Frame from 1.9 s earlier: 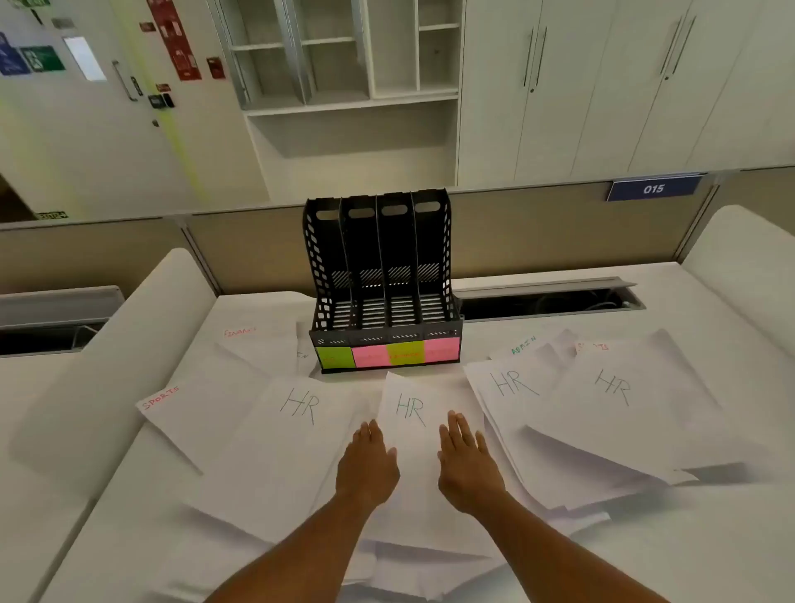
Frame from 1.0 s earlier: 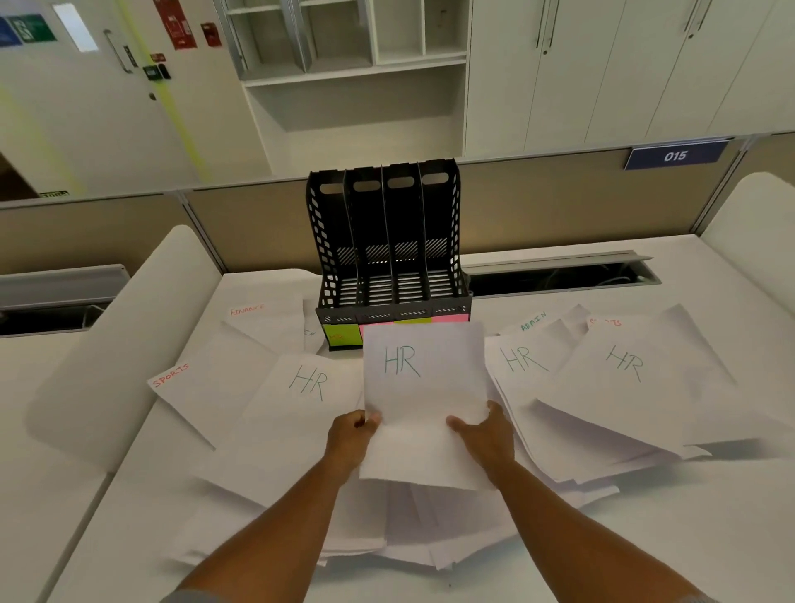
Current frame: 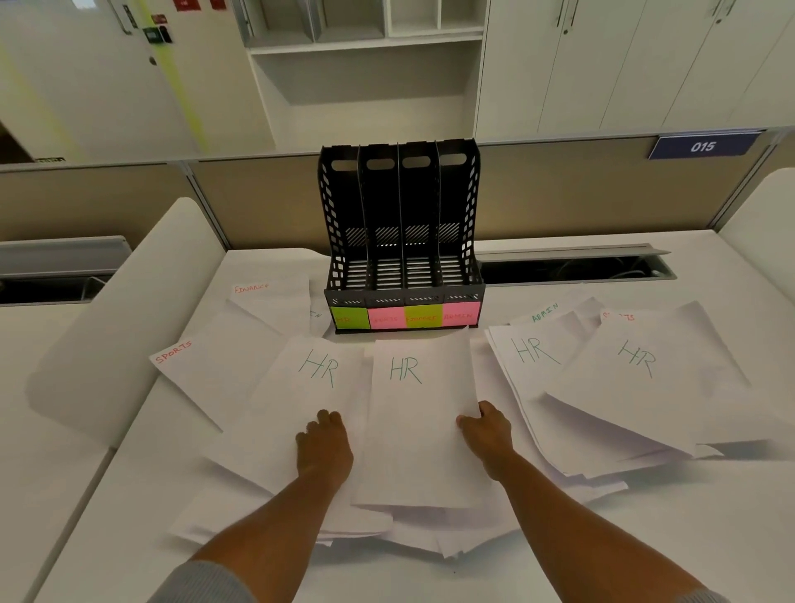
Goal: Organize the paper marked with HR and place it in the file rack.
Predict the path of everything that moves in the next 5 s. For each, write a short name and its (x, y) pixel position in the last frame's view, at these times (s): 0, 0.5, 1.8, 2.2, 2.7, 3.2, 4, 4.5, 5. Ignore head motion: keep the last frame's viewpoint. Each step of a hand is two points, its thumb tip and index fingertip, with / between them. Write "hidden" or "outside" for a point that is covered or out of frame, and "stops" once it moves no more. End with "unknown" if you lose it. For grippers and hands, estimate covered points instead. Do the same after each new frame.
stack of white papers marked HR: (421, 419) (442, 420) (454, 409) (442, 406) (445, 403) (460, 411) (458, 401) (464, 420) (466, 420)
white sheet marked HR: (293, 416) (376, 402) hidden hidden hidden hidden hidden hidden hidden
white sheet marked HR: (547, 400) (547, 400) (547, 400) (557, 396) (537, 384) (471, 393) hidden hidden hidden
left hand: (335, 442)/(331, 418) (431, 401)/(424, 400) (405, 380)/(398, 392) (390, 391)/(385, 395) (406, 390)/(387, 375) (420, 373)/(415, 381) (419, 372)/(405, 379) (410, 398)/(404, 390) (413, 398)/(408, 385)
right hand: (463, 420)/(464, 415) (452, 400)/(452, 402) (511, 380)/(513, 386) (528, 417)/(541, 411) (492, 383)/(492, 380) (416, 390)/(425, 381) (492, 373)/(502, 374) (570, 405)/(579, 393) (581, 398)/(588, 386)

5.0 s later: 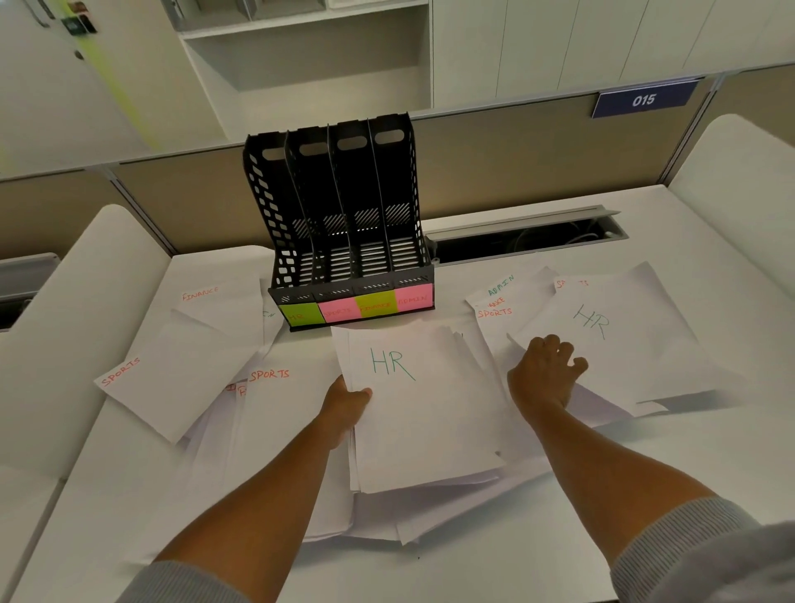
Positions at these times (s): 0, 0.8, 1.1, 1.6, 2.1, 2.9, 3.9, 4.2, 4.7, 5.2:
stack of white papers marked HR: (422, 405) (411, 396) (399, 393) (397, 360) (383, 324) (388, 341) (386, 335) (391, 333) (397, 332) (379, 309)
white sheet marked HR: (586, 348) (412, 347) hidden hidden hidden hidden hidden hidden hidden hidden
left hand: (368, 390)/(364, 376) (357, 364)/(358, 376) (360, 382)/(356, 374) (347, 367)/(326, 353) (356, 331)/(338, 322) (368, 328)/(355, 324) (311, 276)/(329, 278) (334, 277)/(339, 283) (359, 334)/(353, 322) (332, 309)/(327, 301)
right hand: (533, 370)/(540, 356) (400, 410)/(389, 388) (398, 414)/(403, 394) (433, 345)/(453, 342) (415, 329)/(426, 317) (420, 340)/(432, 324) (417, 331)/(431, 315) (427, 323)/(438, 311) (432, 330)/(440, 313) (421, 304)/(424, 296)

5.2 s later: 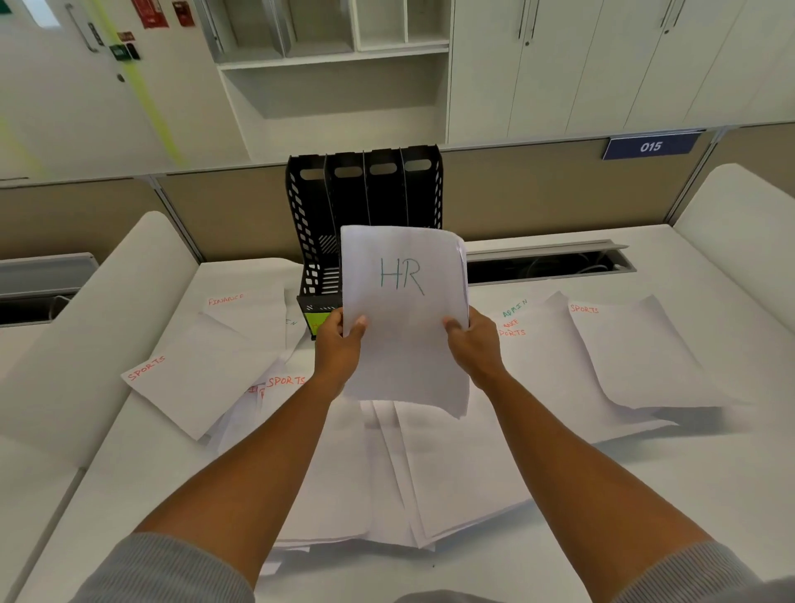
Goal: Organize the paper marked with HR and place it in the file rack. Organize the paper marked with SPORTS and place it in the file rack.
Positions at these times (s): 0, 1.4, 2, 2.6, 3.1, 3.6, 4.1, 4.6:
stack of white papers marked HR: (405, 318) (319, 198) (317, 244) (306, 246) stops
stack of white papers marked SPORTS: (199, 373) (199, 373) (199, 373) (208, 372) (285, 392) (324, 407) (328, 422) (331, 424)
left hand: (362, 315)/(357, 309) (325, 333)/(332, 332) (319, 330)/(319, 325) (259, 353)/(255, 342) (329, 402)/(324, 383) (293, 403)/(280, 399) (272, 425)/(248, 426) (263, 418)/(269, 429)
right hand: (447, 315)/(448, 309) (325, 227)/(332, 205) (312, 262)/(326, 251) (322, 311)/(323, 312) (318, 368)/(326, 379) (361, 399)/(366, 400) (362, 426)/(372, 411) (370, 414)/(370, 403)

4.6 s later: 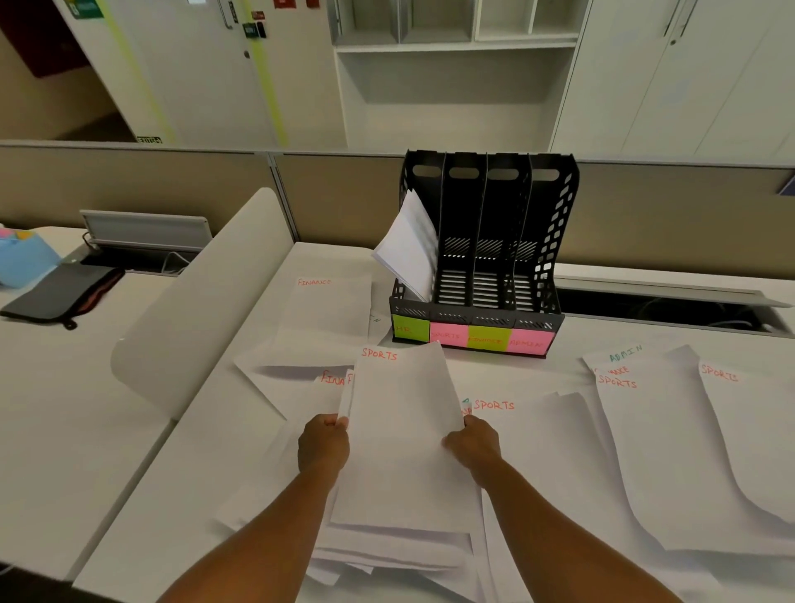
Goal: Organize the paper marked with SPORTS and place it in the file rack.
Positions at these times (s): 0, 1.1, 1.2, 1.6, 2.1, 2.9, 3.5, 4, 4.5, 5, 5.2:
stack of white papers marked SPORTS: (404, 438) (436, 436) (440, 437) (399, 457) (402, 445) (441, 445) (487, 476) (506, 454) (534, 445) (547, 445) (541, 440)
white sheet marked SPORTS: (544, 479) (544, 479) (544, 479) (548, 495) (560, 496) (491, 469) (498, 455) hidden hidden hidden hidden
white sheet marked SPORTS: (677, 454) (677, 454) (677, 454) (677, 454) (677, 454) (677, 454) (677, 454) (677, 454) (677, 454) (672, 457) (649, 451)
left hand: (339, 417)/(343, 429) (396, 389)/(383, 380) (416, 408)/(399, 393) (363, 439)/(352, 429) (364, 429)/(360, 421) (427, 430)/(409, 408) (457, 419)/(443, 416) (449, 409)/(438, 395) (472, 408)/(463, 398) (480, 406)/(478, 397) (481, 403)/(477, 393)
right hand: (449, 440)/(449, 427) (470, 418)/(482, 414) (473, 421)/(486, 419) (500, 454)/(526, 447) (511, 458)/(513, 456) (481, 422)/(471, 420) (459, 425)/(463, 425) (567, 430)/(568, 424) (613, 439)/(632, 433) (628, 442)/(633, 440) (601, 413)/(602, 420)

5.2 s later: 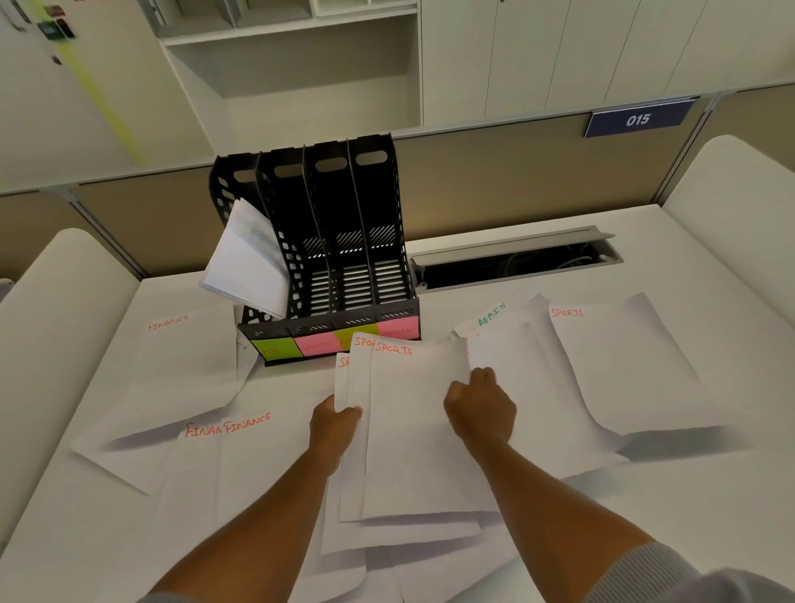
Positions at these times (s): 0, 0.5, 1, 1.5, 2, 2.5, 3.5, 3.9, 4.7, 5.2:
stack of white papers marked SPORTS: (416, 429) (424, 442) (447, 421) (463, 417) (474, 420) (470, 418) (469, 427) (447, 424) (394, 417) (386, 342)
white sheet marked SPORTS: (528, 398) (452, 418) hidden hidden hidden hidden hidden hidden hidden hidden
white sheet marked SPORTS: (629, 364) (629, 364) (629, 364) (629, 364) (649, 365) (655, 374) (483, 402) hidden hidden hidden
left hand: (357, 409)/(354, 399) (389, 386)/(375, 384) (409, 399)/(392, 393) (419, 395)/(402, 387) (425, 395)/(410, 389) (424, 394)/(408, 389) (404, 387)/(399, 386) (401, 405)/(391, 395) (362, 393)/(357, 391) (363, 341)/(349, 334)
right hand: (464, 386)/(468, 392) (403, 395)/(407, 413) (484, 369)/(487, 365) (558, 396)/(576, 376) (588, 395)/(600, 387) (605, 398)/(610, 396) (395, 408)/(424, 391) (422, 406)/(435, 398) (433, 382)/(444, 378) (425, 331)/(436, 326)

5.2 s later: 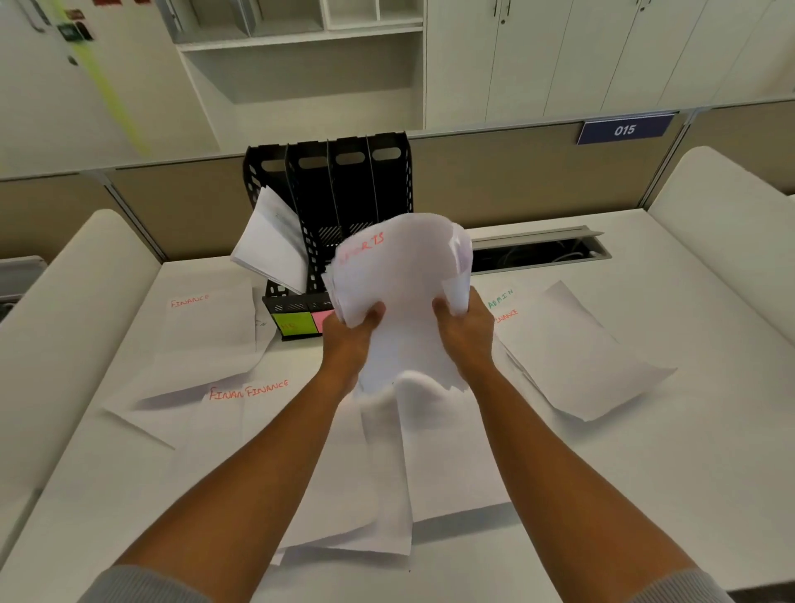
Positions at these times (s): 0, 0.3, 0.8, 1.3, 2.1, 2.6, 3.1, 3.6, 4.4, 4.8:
stack of white papers marked SPORTS: (402, 305) (401, 329) (400, 340) (395, 346) (427, 342) (419, 332) (409, 310) (367, 260) (312, 218) (315, 225)
left hand: (383, 302)/(369, 297) (388, 316)/(364, 299) (376, 306)/(363, 297) (332, 281)/(354, 295) (405, 360)/(389, 341) (395, 349)/(385, 342) (384, 325)/(371, 317) (352, 314)/(353, 316) (358, 351)/(351, 354) (351, 352)/(347, 357)
right hand: (436, 296)/(446, 293) (430, 308)/(446, 301) (435, 322)/(449, 315) (432, 335)/(444, 329) (458, 353)/(472, 337) (453, 350)/(462, 341) (432, 317)/(444, 311) (408, 269)/(406, 273) (329, 239)/(323, 218) (318, 252)/(324, 231)

